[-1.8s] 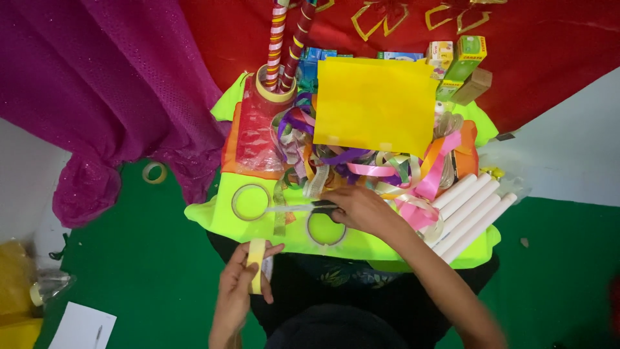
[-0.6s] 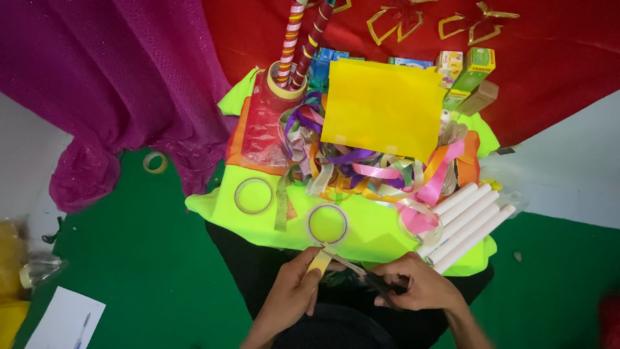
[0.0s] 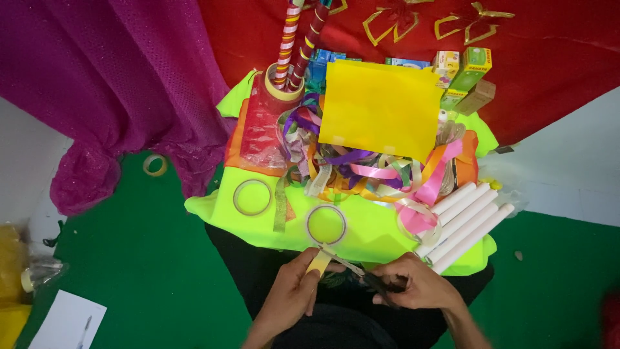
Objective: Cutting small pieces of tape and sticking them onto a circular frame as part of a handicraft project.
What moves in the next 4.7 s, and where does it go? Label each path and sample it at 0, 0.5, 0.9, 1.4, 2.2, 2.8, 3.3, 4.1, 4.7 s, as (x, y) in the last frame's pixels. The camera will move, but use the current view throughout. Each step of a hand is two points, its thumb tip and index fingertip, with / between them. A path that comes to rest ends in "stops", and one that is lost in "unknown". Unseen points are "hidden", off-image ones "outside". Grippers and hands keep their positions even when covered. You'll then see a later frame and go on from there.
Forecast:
black-handled scissors: (364, 274) (363, 274) (362, 275) (366, 277) (376, 258) (364, 217) (374, 218) stops
yellow double-sided tape roll: (318, 266) (315, 266) (313, 267) (310, 274) (298, 269) (304, 273) (317, 281) (320, 281) (298, 283)
left hand: (314, 275)/(331, 248) (310, 277)/(324, 250) (308, 277)/(325, 255) (315, 265)/(326, 273) (305, 262)/(315, 271) (309, 266)/(320, 275) (323, 281)/(326, 292) (321, 280)/(326, 289) (301, 279)/(309, 287)
right hand: (380, 303)/(368, 285) (378, 299)/(367, 283) (376, 301)/(364, 281) (381, 299)/(370, 276) (380, 288)/(380, 258) (382, 243)/(381, 225) (341, 272)/(332, 264) (338, 273)/(338, 269) (337, 253)/(337, 246)

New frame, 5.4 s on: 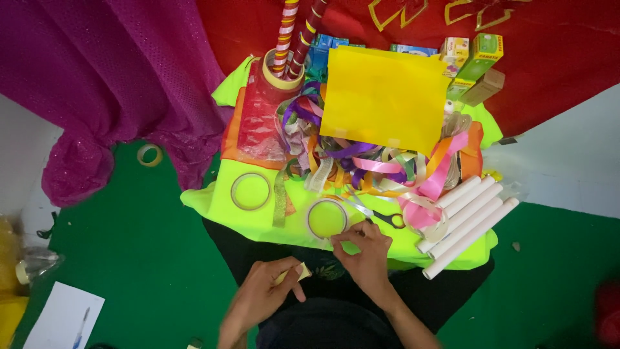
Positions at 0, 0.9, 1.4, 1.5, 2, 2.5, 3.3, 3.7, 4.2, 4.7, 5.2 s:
black-handled scissors: (374, 213) (367, 214) (366, 208) (367, 206) (376, 210) (323, 184) (318, 194) (326, 166) (329, 155) (324, 169) (312, 154)
yellow double-sided tape roll: (294, 274) (289, 265) (285, 256) (285, 256) (287, 255) (286, 239) (280, 238) (279, 237) (286, 236) stops
left hand: (298, 270)/(307, 276) (294, 262)/(305, 261) (282, 259)/(297, 251) (282, 259)/(296, 251) (285, 257)/(299, 250) (293, 250)/(300, 235) (295, 250)/(300, 234) (294, 249)/(298, 233) (295, 246)/(301, 229) (296, 246)/(303, 231) (290, 249)/(298, 233)
right hand: (335, 245)/(333, 237) (373, 233)/(379, 209) (372, 231)/(379, 207) (374, 228)/(382, 212) (388, 239)/(375, 219) (339, 199)/(327, 180) (340, 200)/(321, 187) (337, 175)/(332, 161) (344, 180)/(339, 158) (340, 191)/(329, 172) (328, 172)/(322, 153)

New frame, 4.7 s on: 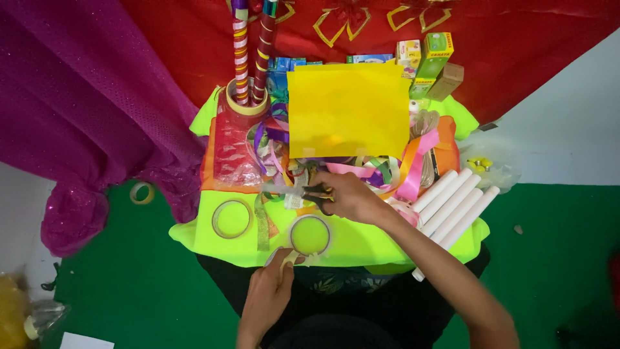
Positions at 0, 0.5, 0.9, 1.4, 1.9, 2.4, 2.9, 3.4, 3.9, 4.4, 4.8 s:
black-handled scissors: (302, 191) (295, 175) (292, 168) (288, 176) (335, 237) (333, 259) (337, 256) (363, 292) stops
yellow double-sided tape roll: (284, 260) (282, 263) (283, 265) (287, 263) (317, 276) (324, 281) (322, 291) (311, 286) stops
left hand: (289, 268)/(295, 252) (283, 272)/(290, 255) (284, 272)/(289, 255) (286, 270)/(293, 254) (317, 287)/(328, 258) (336, 294)/(333, 263) (337, 286)/(348, 290) (320, 277)/(334, 286) stops
right hand: (327, 208)/(314, 190) (316, 189)/(308, 171) (313, 187)/(307, 166) (307, 199)/(300, 177) (342, 273)/(336, 243) (353, 285)/(338, 254) (344, 285)/(340, 262) (380, 332)/(362, 304) (376, 329)/(358, 303) (373, 327)/(359, 306) (372, 325)/(361, 309)

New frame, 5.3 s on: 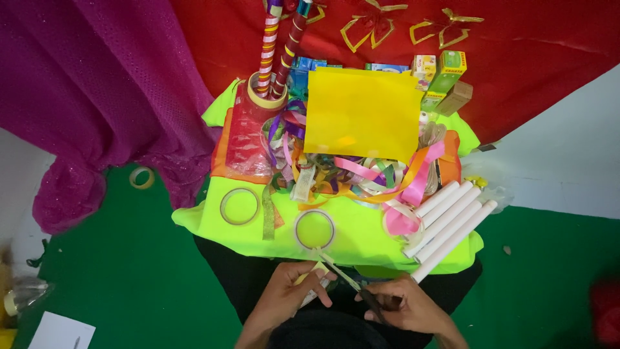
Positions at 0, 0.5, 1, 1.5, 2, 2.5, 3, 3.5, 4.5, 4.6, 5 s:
black-handled scissors: (359, 289) (357, 295) (362, 288) (354, 247) (337, 245) (335, 242) (327, 226) (337, 223) (356, 278) stops
yellow double-sided tape roll: (309, 281) (288, 262) (284, 257) (309, 256) (309, 257) (308, 256) (283, 255) (286, 253) (315, 262) stops
left hand: (321, 273)/(334, 280) (312, 270)/(312, 249) (307, 264)/(305, 244) (324, 263)/(323, 245) (323, 263)/(321, 247) (322, 261)/(323, 246) (296, 253)/(297, 242) (294, 252)/(304, 242) (314, 251)/(327, 257) (316, 250)/(327, 262) (317, 250)/(327, 263)
right hand: (367, 316)/(358, 303) (375, 320)/(363, 294) (358, 314)/(361, 285) (335, 267)/(341, 259) (330, 272)/(332, 250) (330, 264)/(331, 249) (330, 250)/(330, 236) (337, 246)/(341, 233) (358, 312)/(352, 291) stops

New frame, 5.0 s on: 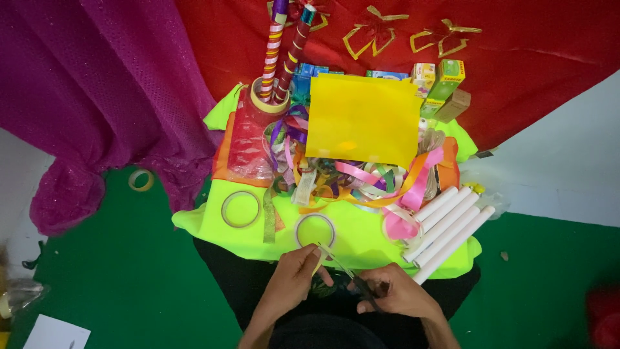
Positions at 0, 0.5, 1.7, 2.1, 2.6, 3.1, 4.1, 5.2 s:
black-handled scissors: (355, 278) (354, 278) (351, 280) (353, 281) (348, 243) (345, 233) (333, 220) (347, 242)
yellow double-sided tape roll: (316, 263) (316, 262) (294, 243) (290, 242) (308, 252) (303, 247) (289, 247) (312, 252)
left hand: (317, 252)/(328, 265) (317, 253)/(326, 265) (314, 254)/(311, 234) (310, 249)/(307, 233) (327, 260)/(325, 243) (320, 252)/(320, 240) (301, 246)/(306, 236) (322, 265)/(332, 247)
right hand: (358, 312)/(352, 293) (357, 311)/(355, 295) (356, 309)/(360, 291) (357, 320)/(357, 280) (335, 263)/(337, 254) (336, 254)/(337, 244) (334, 241)/(337, 228) (333, 264)/(335, 246)

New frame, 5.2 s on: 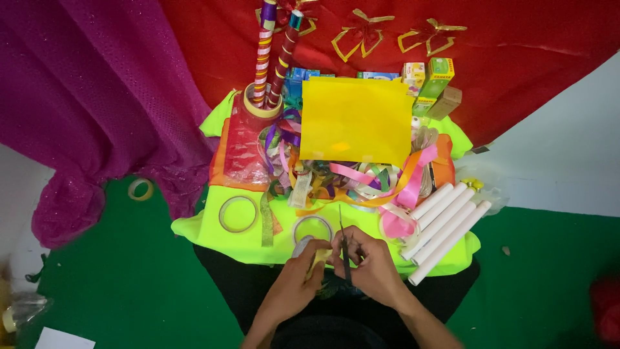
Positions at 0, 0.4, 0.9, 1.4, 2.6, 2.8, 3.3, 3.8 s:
black-handled scissors: (344, 244) (348, 239) (359, 272) (356, 273) stops
yellow double-sided tape roll: (310, 256) (316, 266) (313, 257) (312, 257) (311, 258) (312, 258) (293, 246) (299, 246)
left hand: (320, 268)/(330, 250) (329, 263)/(339, 267) (322, 250)/(331, 260) (324, 249)/(333, 262) (324, 249)/(333, 262) (323, 251)/(333, 262) (310, 245)/(314, 244) (317, 255)/(314, 237)
right hand: (331, 267)/(332, 249) (333, 265)/(336, 246) (358, 311)/(359, 288) (356, 310)/(365, 291) (352, 301)/(364, 294) (355, 296)/(370, 293) (357, 292)/(369, 285) (360, 293)/(366, 280)

